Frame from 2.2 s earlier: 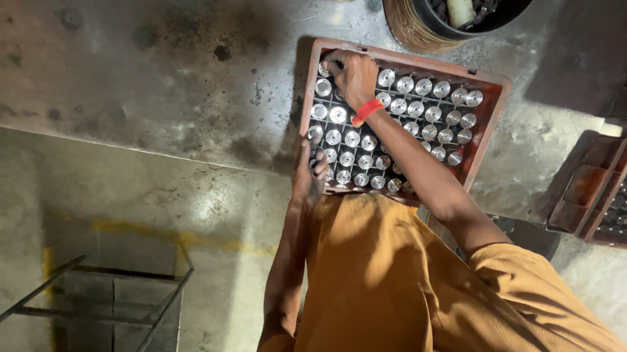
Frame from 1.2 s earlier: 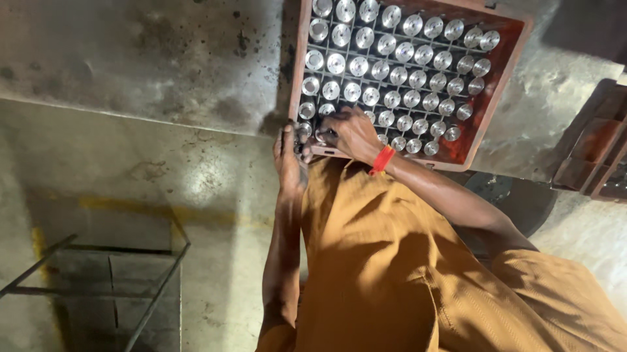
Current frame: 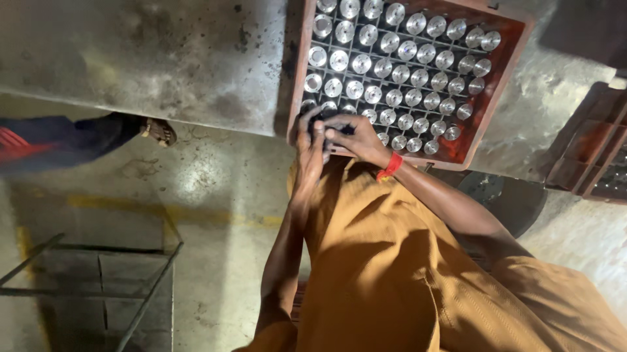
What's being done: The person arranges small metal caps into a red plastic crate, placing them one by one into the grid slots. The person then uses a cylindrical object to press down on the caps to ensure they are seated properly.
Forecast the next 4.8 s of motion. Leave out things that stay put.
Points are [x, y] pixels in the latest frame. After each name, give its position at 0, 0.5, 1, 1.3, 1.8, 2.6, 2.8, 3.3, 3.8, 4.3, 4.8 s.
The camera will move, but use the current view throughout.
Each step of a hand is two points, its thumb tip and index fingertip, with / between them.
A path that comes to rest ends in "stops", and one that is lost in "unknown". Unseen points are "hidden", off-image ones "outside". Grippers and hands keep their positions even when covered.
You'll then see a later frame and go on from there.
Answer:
handful of small metal caps: [317, 135] [308, 140] [319, 132] [317, 132] [316, 122] [324, 125] [327, 111] hidden hidden hidden hidden
left hand: [316, 125]/[319, 113] [303, 117]/[310, 114] [314, 115]/[318, 109] [309, 113]/[315, 113] [314, 106]/[321, 99] [325, 107]/[330, 98] [331, 98]/[328, 86] [318, 110]/[324, 109] [287, 143]/[292, 140] [303, 214]/[302, 207] [311, 213]/[310, 205]
right hand: [328, 130]/[324, 120] [333, 91]/[338, 87] [350, 83]/[351, 76] [341, 66]/[340, 65] [344, 69]/[342, 66] [351, 65]/[352, 63] [346, 104]/[344, 97] [352, 22]/[357, 18] outside outside outside

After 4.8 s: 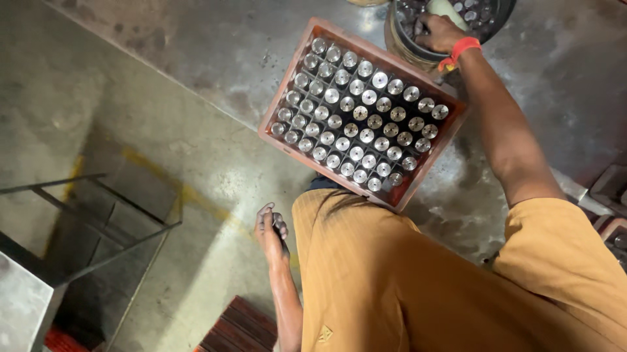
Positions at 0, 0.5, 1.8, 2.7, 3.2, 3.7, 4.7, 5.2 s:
handful of small metal caps: hidden hidden [320, 147] [300, 152] [302, 154] [317, 162] [326, 164] [316, 154]
left hand: [268, 210]/[271, 205] [259, 188]/[263, 184] [327, 136]/[341, 144] [303, 138]/[312, 141] [306, 140]/[314, 146] [318, 147]/[324, 147] [330, 154]/[339, 150] [318, 142]/[326, 150]
right hand: [410, 40]/[409, 25] [405, 48]/[401, 36] [310, 138]/[314, 133] [317, 152]/[322, 145] [334, 165]/[338, 159] [327, 162]/[334, 152] [340, 168]/[343, 156] [369, 170]/[372, 163]

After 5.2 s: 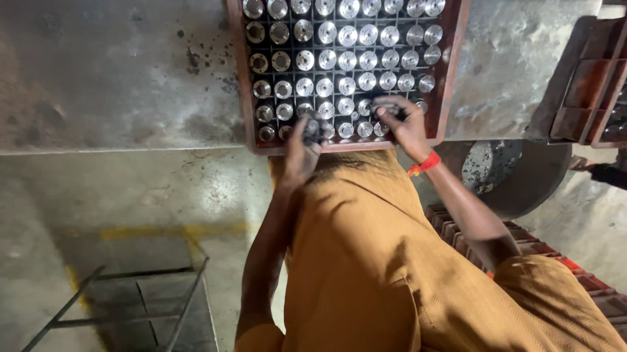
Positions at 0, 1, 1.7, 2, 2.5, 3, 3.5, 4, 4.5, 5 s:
handful of small metal caps: [312, 130] [314, 166] [351, 153] [345, 156] [366, 137] [337, 126] [341, 130] [286, 133] [297, 123] [296, 122]
left hand: [306, 116]/[318, 119] [297, 161]/[310, 152] [337, 137]/[347, 130] [333, 141]/[340, 138] [373, 121]/[372, 106] [336, 107]/[341, 109] [342, 113]/[344, 103] [276, 115]/[281, 108] [297, 105]/[300, 93] [293, 102]/[297, 93]
right hand: [375, 113]/[373, 103] [363, 129]/[359, 122] [378, 126]/[374, 114] [371, 127]/[370, 122] [376, 131]/[372, 120] [402, 137]/[403, 131] [352, 123]/[350, 111] [317, 115]/[320, 110] [318, 103]/[317, 94] [311, 93]/[310, 85]

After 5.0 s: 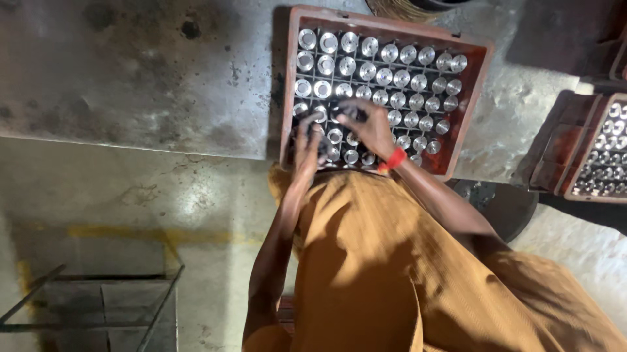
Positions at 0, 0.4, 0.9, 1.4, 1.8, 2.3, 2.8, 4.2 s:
handful of small metal caps: [316, 143] [322, 133] [323, 120] [315, 128] [308, 134] [318, 138] [298, 140] [317, 154]
left hand: [318, 125]/[320, 117] [316, 118]/[329, 114] [327, 108]/[327, 100] [311, 113]/[314, 113] [303, 117]/[314, 113] [318, 127]/[322, 119] [297, 126]/[302, 123] [315, 136]/[321, 130]
right hand: [335, 119]/[334, 111] [343, 100]/[345, 94] [332, 112]/[328, 105] [340, 124]/[336, 120] [365, 34]/[366, 24] [334, 136]/[330, 130] outside outside

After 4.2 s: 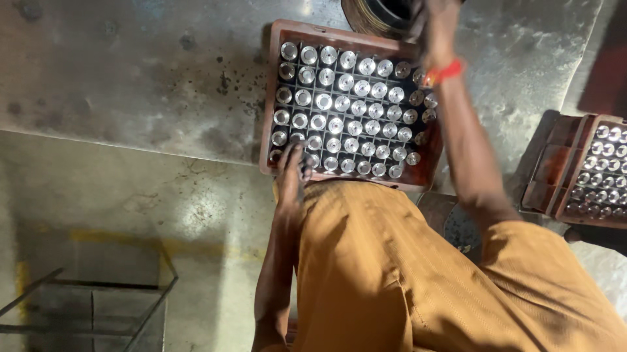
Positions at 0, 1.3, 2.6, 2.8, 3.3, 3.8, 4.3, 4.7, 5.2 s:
handful of small metal caps: hidden [323, 143] [297, 134] [303, 137] [318, 149] [312, 153] [328, 160] [313, 160] [324, 157]
left hand: [300, 144]/[308, 140] [322, 128]/[336, 123] [288, 115]/[300, 108] [295, 114]/[306, 116] [319, 133]/[328, 135] [312, 136]/[317, 139] [331, 149]/[332, 135] [308, 143]/[321, 144] [326, 146]/[330, 136]
right hand: [408, 5]/[399, 16] [310, 150]/[312, 143] [328, 53]/[332, 46] [329, 56]/[332, 50] [340, 143]/[339, 135] [342, 154]/[344, 149] [335, 154]/[334, 148] [338, 127]/[340, 123] [334, 152]/[332, 144]

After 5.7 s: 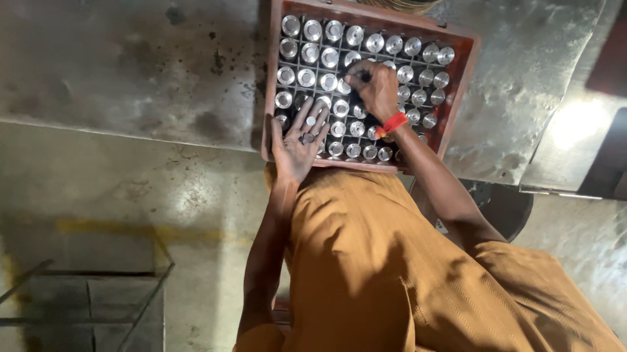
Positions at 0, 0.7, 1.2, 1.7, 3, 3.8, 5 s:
handful of small metal caps: [307, 136] [317, 129] [309, 126] [313, 124] [305, 121] hidden hidden
small metal cap: hidden [347, 100] [351, 64] stops
left hand: [270, 117]/[312, 100] [278, 102]/[329, 93] [267, 101]/[320, 86] [267, 103]/[323, 86] [261, 109]/[315, 88] [279, 107]/[330, 95] [264, 118]/[305, 92]
right hand: [345, 77]/[350, 72] [346, 98]/[351, 93] [352, 64]/[359, 58] [326, 134]/[324, 117] [369, 50]/[363, 30] [327, 134]/[319, 122] outside

